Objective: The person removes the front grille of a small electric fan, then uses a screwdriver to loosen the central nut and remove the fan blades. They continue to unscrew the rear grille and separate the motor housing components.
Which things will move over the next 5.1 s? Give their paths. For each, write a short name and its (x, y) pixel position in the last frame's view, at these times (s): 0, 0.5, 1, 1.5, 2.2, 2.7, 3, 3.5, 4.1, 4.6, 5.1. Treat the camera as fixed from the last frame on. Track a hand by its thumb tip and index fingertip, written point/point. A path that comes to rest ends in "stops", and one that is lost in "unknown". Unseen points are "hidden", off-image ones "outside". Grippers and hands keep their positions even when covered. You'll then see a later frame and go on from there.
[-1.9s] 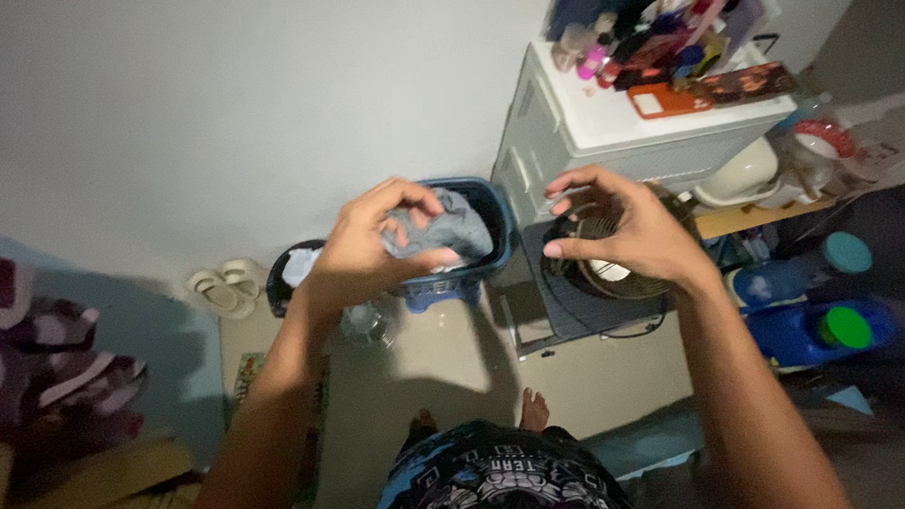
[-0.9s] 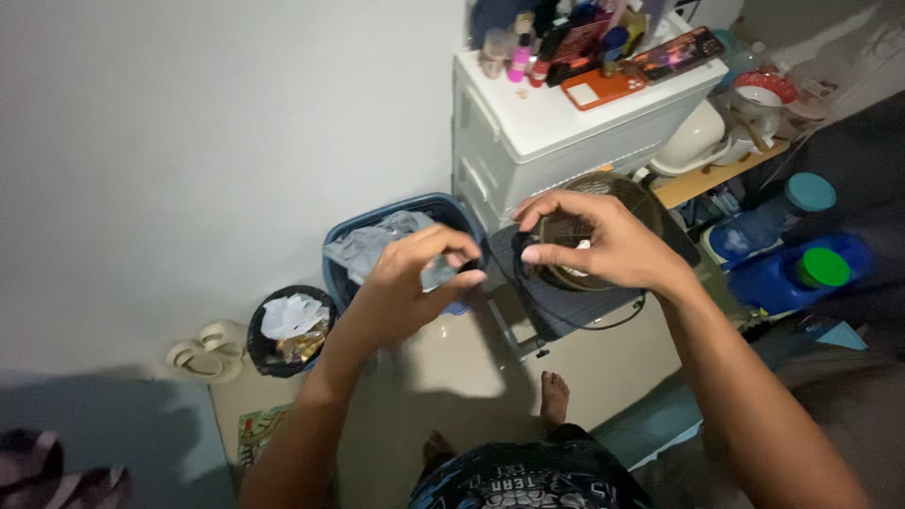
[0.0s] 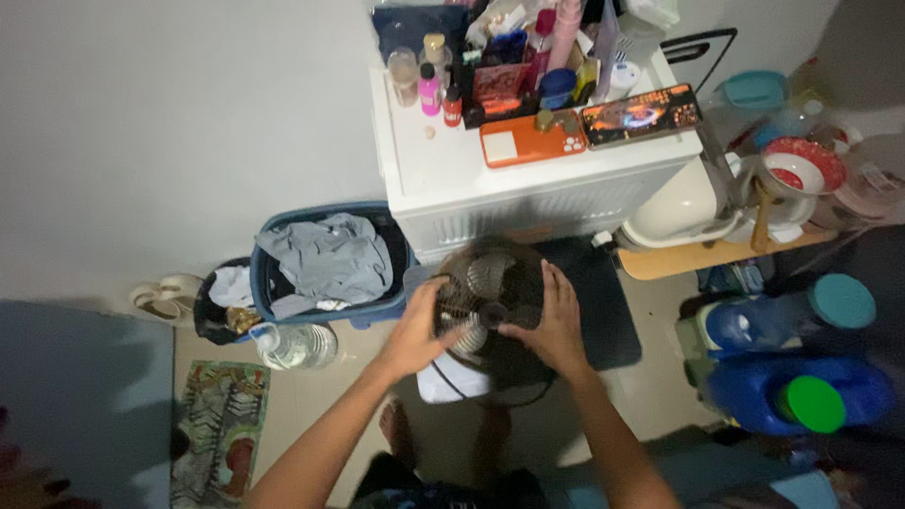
round wire front fan grille: (491, 305) (494, 311) (494, 315) (498, 315) (488, 327) (488, 327) (488, 327) (488, 327) (488, 327) (498, 321) (503, 309)
left hand: (471, 329)/(445, 275) (474, 326)/(453, 248) (468, 333)/(447, 265) (460, 332)/(478, 257) (238, 499)/(225, 476) outside outside outside (437, 387)/(434, 358) (480, 315)/(444, 261) (489, 284)/(454, 250)
right hand: (499, 332)/(548, 261) (503, 338)/(560, 267) (502, 334)/(541, 263) (503, 345)/(543, 280) (262, 446)/(261, 398) outside outside (137, 488)/(136, 463) (525, 290)/(539, 259) (516, 335)/(558, 265) (521, 302)/(557, 256)

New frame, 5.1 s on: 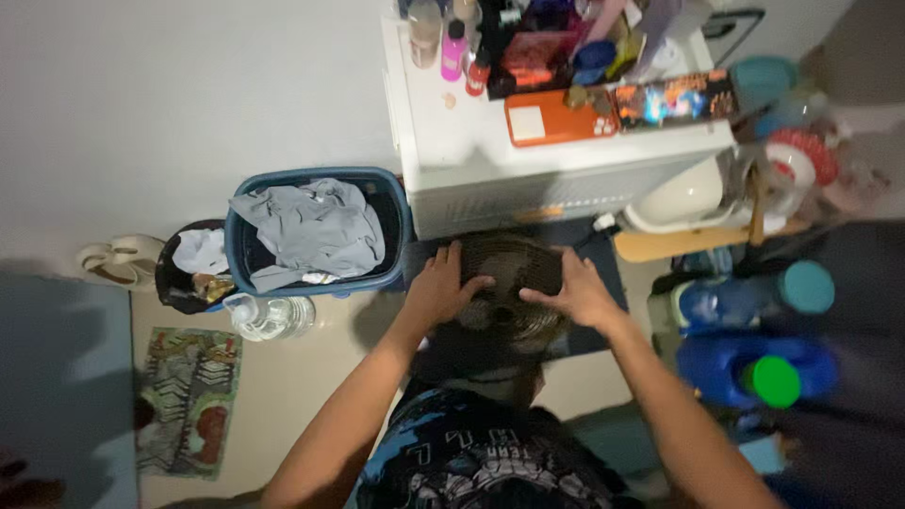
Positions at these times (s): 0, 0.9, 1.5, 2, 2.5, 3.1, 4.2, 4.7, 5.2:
small electric fan with white blades: (502, 297) (499, 289) (507, 315) (504, 310) (512, 314) (499, 310) (486, 303) stops
round wire front fan grille: (503, 305) (504, 292) (513, 319) (510, 314) (522, 317) (509, 310) (492, 314) stops
left hand: (492, 280)/(452, 239) (453, 272)/(431, 251) (453, 284)/(445, 289) (459, 277)/(447, 293) (460, 271)/(445, 268) (467, 309)/(489, 252) (460, 296)/(503, 239) (457, 325)/(513, 239) (452, 325)/(506, 238)
right hand: (523, 300)/(559, 251) (519, 276)/(552, 227) (501, 337)/(512, 242) (484, 348)/(494, 253) (478, 339)/(507, 269) (474, 327)/(497, 289) (542, 349)/(557, 353) (565, 301)/(553, 309) (562, 297)/(573, 322)

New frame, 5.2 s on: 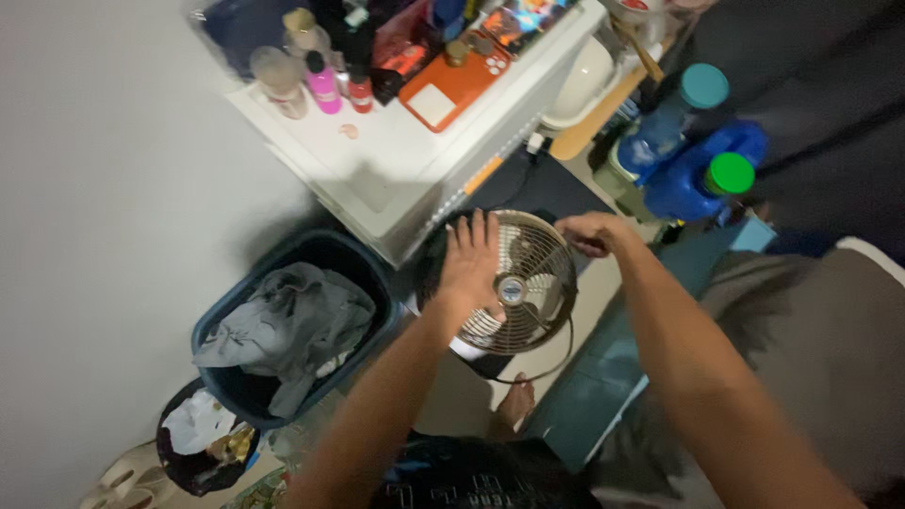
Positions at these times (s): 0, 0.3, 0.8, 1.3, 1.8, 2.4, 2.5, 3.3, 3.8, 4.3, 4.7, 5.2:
small electric fan with white blades: (503, 283) (501, 281) (499, 281) (504, 286) (508, 286) (500, 282) (503, 282) (510, 286) (502, 288) (501, 286) (489, 285) (482, 283)
round wire front fan grille: (511, 290) (514, 289) (512, 288) (510, 291) (510, 288) (506, 271) (509, 271) (514, 273) (508, 277) (509, 276) (500, 274) (495, 277)
left hand: (496, 320)/(487, 216) (495, 320)/(486, 217) (496, 318)/(486, 217) (494, 320)/(489, 215) (494, 309)/(494, 207) (496, 289)/(496, 198) (506, 301)/(523, 221) (512, 339)/(533, 243) (513, 341)/(533, 245) (474, 302)/(458, 268) (448, 295)/(450, 310) (446, 303)/(448, 327)
right hand: (555, 229)/(580, 243) (556, 233)/(576, 244) (563, 234)/(579, 249) (577, 247)/(587, 263) (570, 321)/(562, 315) (565, 316)/(556, 319) (567, 312)/(559, 317) (571, 305)/(569, 323) (567, 321)/(566, 348) (521, 334)/(570, 319) (465, 311)/(485, 270) (464, 300)/(493, 259)

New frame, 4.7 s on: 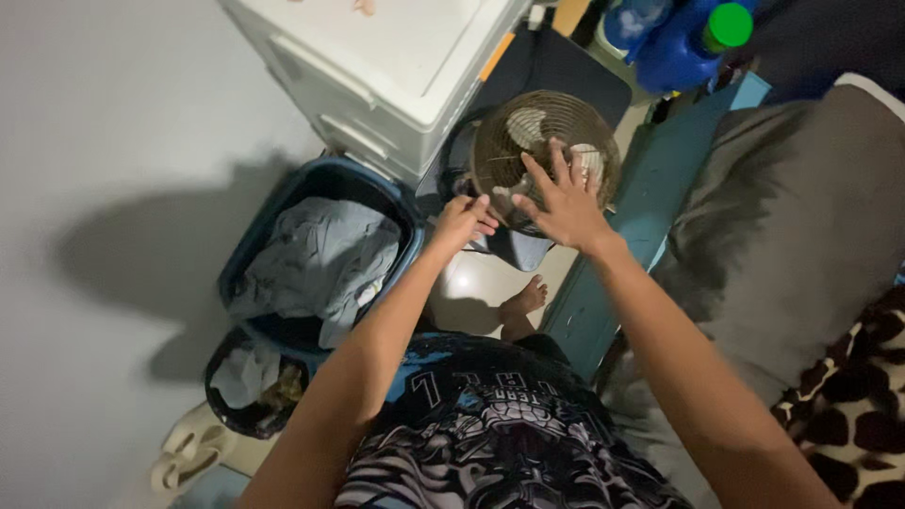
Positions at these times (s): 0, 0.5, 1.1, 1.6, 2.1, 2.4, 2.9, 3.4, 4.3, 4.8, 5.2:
round wire front fan grille: (547, 156) (542, 160) (544, 157) (551, 157) (550, 151) (544, 153) (544, 150) (546, 150) (561, 139) (689, 98) (744, 159)
left hand: (486, 194)/(488, 212) (489, 202)/(493, 226) (474, 195)/(475, 214) (511, 170)/(470, 141) (504, 156)/(469, 134) (501, 163)/(454, 141) (505, 147)/(461, 139) (503, 147)/(477, 143) (523, 142)/(475, 124) (609, 43)/outside (727, 103)/(685, 75)
right hand: (516, 202)/(526, 158) (513, 191)/(532, 145) (523, 192)/(539, 149) (583, 166)/(608, 158) (581, 156)/(610, 153) (583, 168)/(608, 151) (584, 167)/(613, 156) (588, 153)/(610, 155) (596, 145)/(605, 141) outside/(821, 46) (823, 155)/(812, 139)

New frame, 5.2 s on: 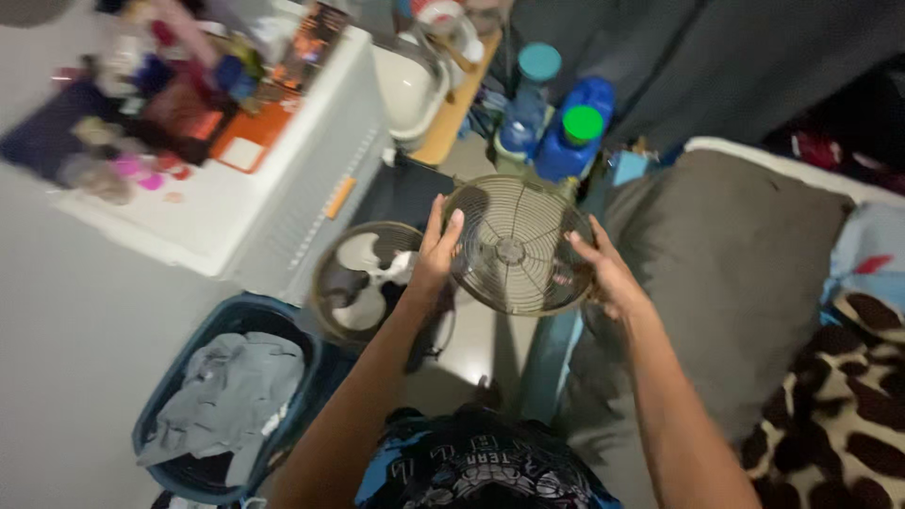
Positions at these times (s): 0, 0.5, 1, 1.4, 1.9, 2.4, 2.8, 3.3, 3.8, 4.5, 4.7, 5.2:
round wire front fan grille: (515, 247) (563, 232) (556, 214) (554, 208) (519, 255) stops
left hand: (454, 212)/(442, 192) (495, 218)/(497, 224) (505, 212)/(487, 210) (521, 221)/(514, 225) (503, 286)/(490, 289) (505, 276)/(498, 282) (503, 270)/(499, 276) (528, 236)/(526, 240) (531, 158)/(528, 156) outside/(63, 294) unknown
right hand: (574, 233)/(589, 217) (607, 227)/(613, 215) (609, 200)/(595, 218) (592, 225)/(587, 235) (538, 282)/(535, 291) (532, 287)/(529, 294) (529, 280)/(527, 287) (550, 230)/(550, 237) (582, 161)/(570, 163) (586, 234)/(514, 161) (578, 252)/(493, 152) (558, 191)/(452, 60)

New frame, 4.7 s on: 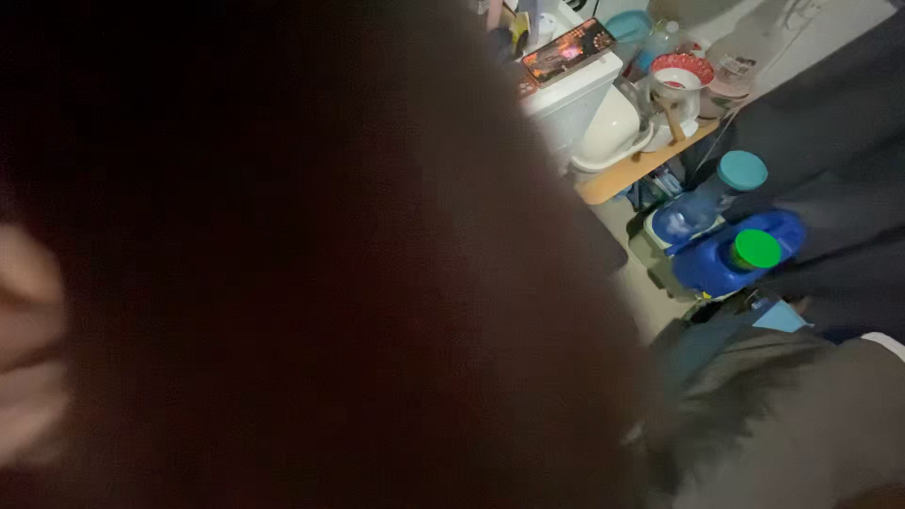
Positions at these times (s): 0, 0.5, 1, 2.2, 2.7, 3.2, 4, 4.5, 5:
right hand: (842, 306)/(812, 167) (837, 244)/(832, 66) (570, 229)/(561, 176) (520, 306)/(541, 263) (515, 297)/(536, 286) (534, 279)/(550, 268) (577, 287)/(583, 281) (483, 259)/(490, 250) (354, 331)/(357, 324)

